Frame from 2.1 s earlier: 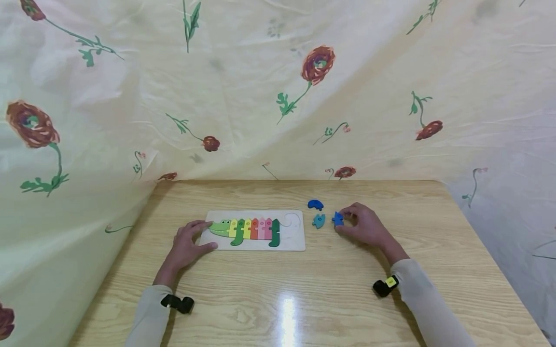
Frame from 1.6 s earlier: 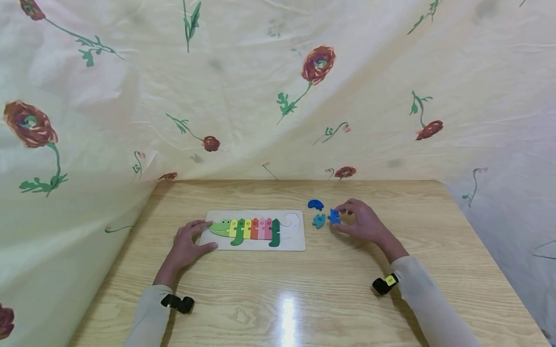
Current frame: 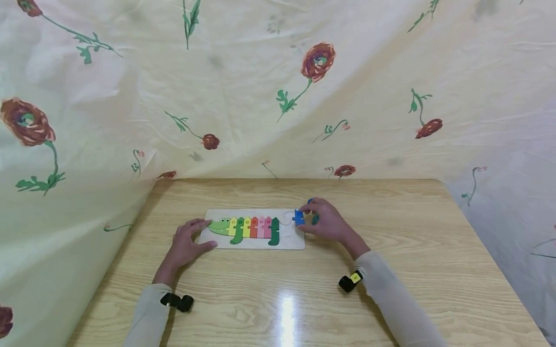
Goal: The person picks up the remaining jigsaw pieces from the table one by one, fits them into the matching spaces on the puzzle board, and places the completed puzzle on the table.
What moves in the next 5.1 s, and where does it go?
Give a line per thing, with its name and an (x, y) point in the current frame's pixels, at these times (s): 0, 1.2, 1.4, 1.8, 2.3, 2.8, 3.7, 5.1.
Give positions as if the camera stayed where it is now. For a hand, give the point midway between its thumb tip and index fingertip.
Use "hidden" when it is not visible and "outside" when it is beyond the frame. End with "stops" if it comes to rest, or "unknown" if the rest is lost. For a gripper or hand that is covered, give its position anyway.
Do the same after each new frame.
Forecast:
blue jigsaw body piece: (299, 218) (285, 226) (284, 227) stops
right hand: (307, 221) (292, 230) (292, 231) (291, 231) (292, 232) (292, 231) (315, 217) (328, 221)

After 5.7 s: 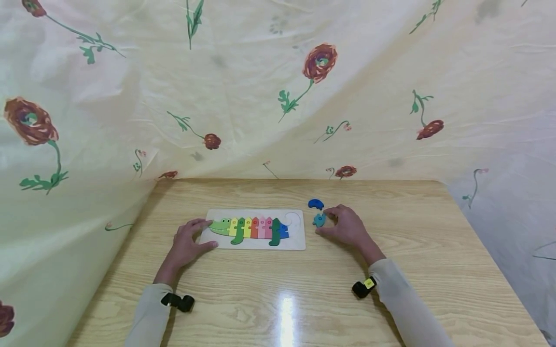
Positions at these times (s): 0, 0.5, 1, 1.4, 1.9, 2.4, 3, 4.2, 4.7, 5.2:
teal jigsaw piece: (320, 221) (320, 220) (322, 221) (322, 219) (319, 218) (313, 218) (303, 223) (294, 227) stops
right hand: (330, 222) (330, 222) (331, 223) (331, 222) (329, 220) (324, 220) (313, 225) (303, 229) stops

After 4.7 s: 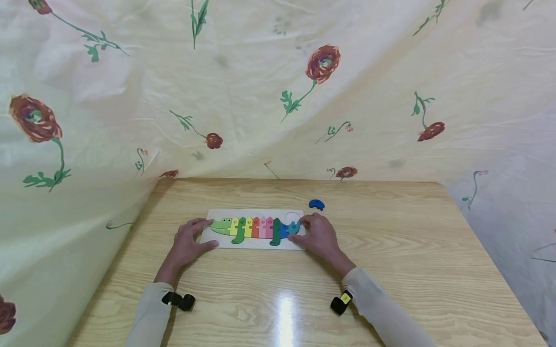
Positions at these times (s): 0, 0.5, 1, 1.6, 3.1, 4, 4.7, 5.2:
right hand: (303, 231) (304, 229) (308, 227) (316, 219) (331, 206) (327, 204) stops

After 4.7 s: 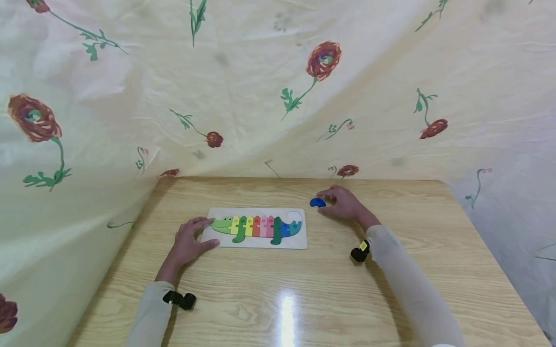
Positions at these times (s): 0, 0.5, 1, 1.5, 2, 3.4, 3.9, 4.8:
dark blue curved jigsaw tail piece: (318, 202) (318, 203) (319, 203) (320, 203) (322, 200) (302, 203) (297, 209) (296, 213)
right hand: (327, 203) (327, 204) (328, 205) (329, 205) (330, 204) (311, 207) (306, 213) (305, 217)

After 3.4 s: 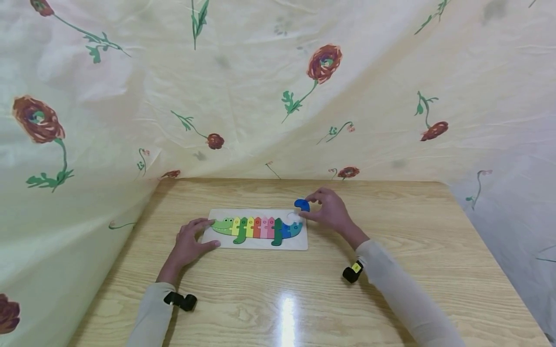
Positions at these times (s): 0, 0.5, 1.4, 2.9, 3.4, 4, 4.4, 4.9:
dark blue curved jigsaw tail piece: (302, 204) (298, 210) (296, 215) stops
right hand: (311, 208) (306, 214) (305, 219) (309, 219) (310, 222) (308, 222) (308, 222) (308, 217)

